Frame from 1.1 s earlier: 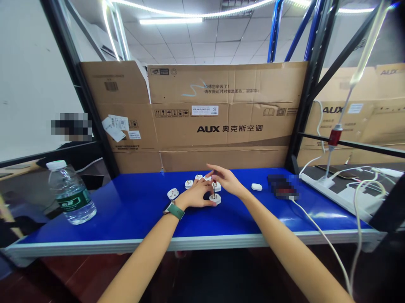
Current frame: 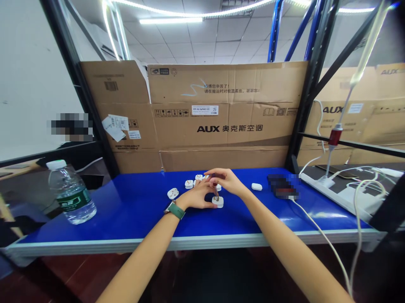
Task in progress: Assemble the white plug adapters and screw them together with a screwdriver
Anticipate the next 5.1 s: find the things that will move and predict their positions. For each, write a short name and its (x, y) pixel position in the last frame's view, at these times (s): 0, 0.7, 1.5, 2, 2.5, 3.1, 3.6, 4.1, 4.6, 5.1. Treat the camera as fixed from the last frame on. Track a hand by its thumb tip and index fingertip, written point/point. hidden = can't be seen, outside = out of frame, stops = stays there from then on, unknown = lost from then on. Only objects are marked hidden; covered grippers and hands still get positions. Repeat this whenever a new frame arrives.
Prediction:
white three-pin plug adapter: (218, 202) (207, 195) (205, 191) stops
white plug base with pins: (173, 194) (173, 194) (179, 190) (182, 188) (193, 181) (204, 183) stops
white plug cover: (257, 187) (257, 187) (234, 187) (226, 177) (217, 180) (214, 182) stops
small plug fuse: hidden (227, 182) (227, 182) (227, 182) (227, 182) (227, 182) (220, 177) hidden hidden hidden
left hand: (217, 209)/(219, 197) (208, 200)/(207, 194) (184, 187)/(175, 185) (181, 192)/(183, 188) (197, 178)/(201, 172) (213, 189)/(213, 180) stops
right hand: (211, 180)/(205, 175) (228, 162)/(223, 164) (238, 190)/(234, 184) (227, 177)/(225, 179) (219, 180)/(210, 179) (228, 175)/(224, 174) (222, 179)/(220, 178) (214, 177)/(212, 178) stops

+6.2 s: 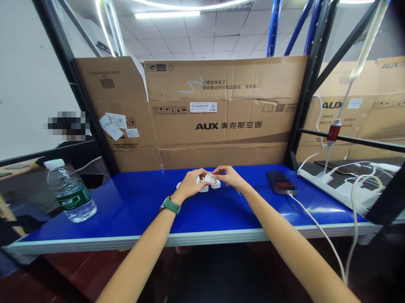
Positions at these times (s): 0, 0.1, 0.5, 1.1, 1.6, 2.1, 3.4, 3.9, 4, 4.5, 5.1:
white plug base with pins: (200, 179) (200, 180) (199, 178) (201, 180) (200, 179) (199, 176) (181, 169) (193, 178) (194, 178) (197, 179) (204, 174)
white plug cover: (210, 178) (210, 179) (209, 177) (212, 180) (211, 178) (209, 173) (212, 165) (214, 166) (213, 168) (208, 175) (208, 171)
small red-handled screwdriver: hidden hidden hidden hidden (236, 192) (234, 192) (231, 187) (232, 184) hidden hidden hidden
left hand: (210, 183)/(210, 176) (210, 183)/(210, 176) (210, 182)/(209, 175) (211, 184)/(210, 178) (211, 182)/(210, 175) (209, 177)/(207, 173) (183, 172)/(181, 167) (204, 177)/(205, 169) (205, 178)/(207, 170) (208, 181)/(207, 172) (207, 175)/(206, 171)
right hand: (212, 177)/(212, 175) (213, 177)/(212, 174) (213, 175)/(212, 175) (214, 177)/(210, 176) (213, 173)/(211, 175) (214, 175)/(210, 172) (216, 167)/(212, 162) (216, 167)/(214, 162) (214, 170)/(212, 164) (208, 179)/(206, 171) (207, 179)/(205, 169)

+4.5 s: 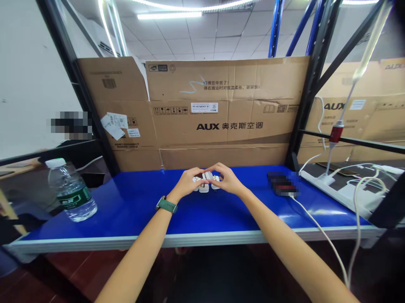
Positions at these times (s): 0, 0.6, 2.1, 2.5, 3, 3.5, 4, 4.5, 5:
white plug base with pins: (197, 179) (204, 175) (213, 198) (212, 198) (211, 194) (211, 195) (211, 196) (211, 194) (214, 197)
white plug cover: (208, 176) (209, 172) (213, 202) (213, 202) (212, 199) (212, 198) (212, 199) (212, 198) (215, 201)
left hand: (209, 181)/(208, 173) (208, 176)/(207, 171) (213, 195)/(212, 193) (211, 205)/(213, 196) (211, 201)/(209, 192) (211, 201)/(209, 192) (212, 201)/(209, 192) (212, 201)/(208, 191) (214, 204)/(212, 195)
right hand: (209, 180)/(207, 172) (208, 179)/(206, 170) (217, 190)/(215, 190) (217, 190)/(215, 191) (210, 187)/(208, 187) (212, 193)/(209, 192) (213, 195)/(210, 194) (212, 188)/(209, 188) (227, 158)/(229, 167)

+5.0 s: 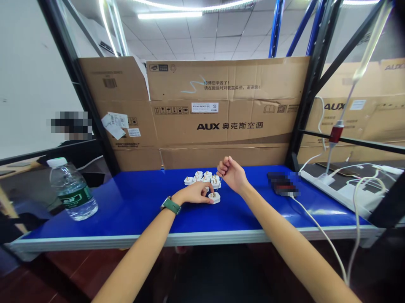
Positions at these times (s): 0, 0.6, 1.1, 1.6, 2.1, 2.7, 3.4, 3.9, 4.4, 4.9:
small red-handled screwdriver: (219, 178) (216, 183) stops
right hand: (227, 158)/(229, 167) (220, 163)/(224, 172) (221, 162)/(225, 171) (219, 164)/(223, 172) (218, 165)/(223, 173) (217, 165)/(222, 173) (219, 165)/(224, 171) (219, 165)/(224, 172) (223, 162)/(228, 169) (220, 164)/(225, 171)

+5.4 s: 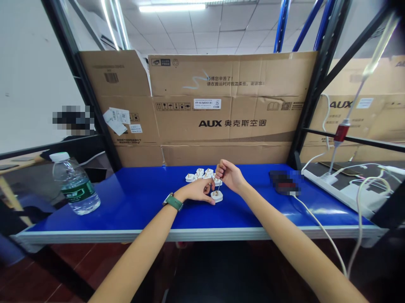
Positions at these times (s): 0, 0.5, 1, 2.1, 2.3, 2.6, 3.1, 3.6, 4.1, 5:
right hand: (222, 161)/(227, 169) (218, 165)/(222, 170) (219, 165)/(221, 169) (220, 165)/(223, 169) (222, 165)/(224, 170) (223, 165)/(226, 170) (221, 167)/(224, 172) (221, 168)/(224, 172) (221, 167)/(224, 171) (212, 173)/(210, 172)

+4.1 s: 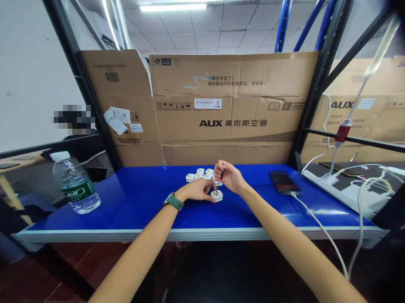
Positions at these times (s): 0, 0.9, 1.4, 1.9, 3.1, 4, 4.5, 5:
small red-handled screwdriver: (217, 183) (216, 181) (215, 182) (217, 179) (242, 293) hidden hidden (227, 168)
left hand: (217, 203)/(215, 193) (217, 203)/(215, 194) (217, 203)/(215, 194) (217, 203)/(215, 194) (217, 202)/(208, 196) (216, 202)/(215, 193) (212, 194)/(217, 184) (213, 191)/(219, 183)
right hand: (221, 167)/(225, 171) (212, 173)/(210, 172) (211, 175)/(209, 172) (214, 171)/(210, 168) (218, 182)/(212, 185) unknown

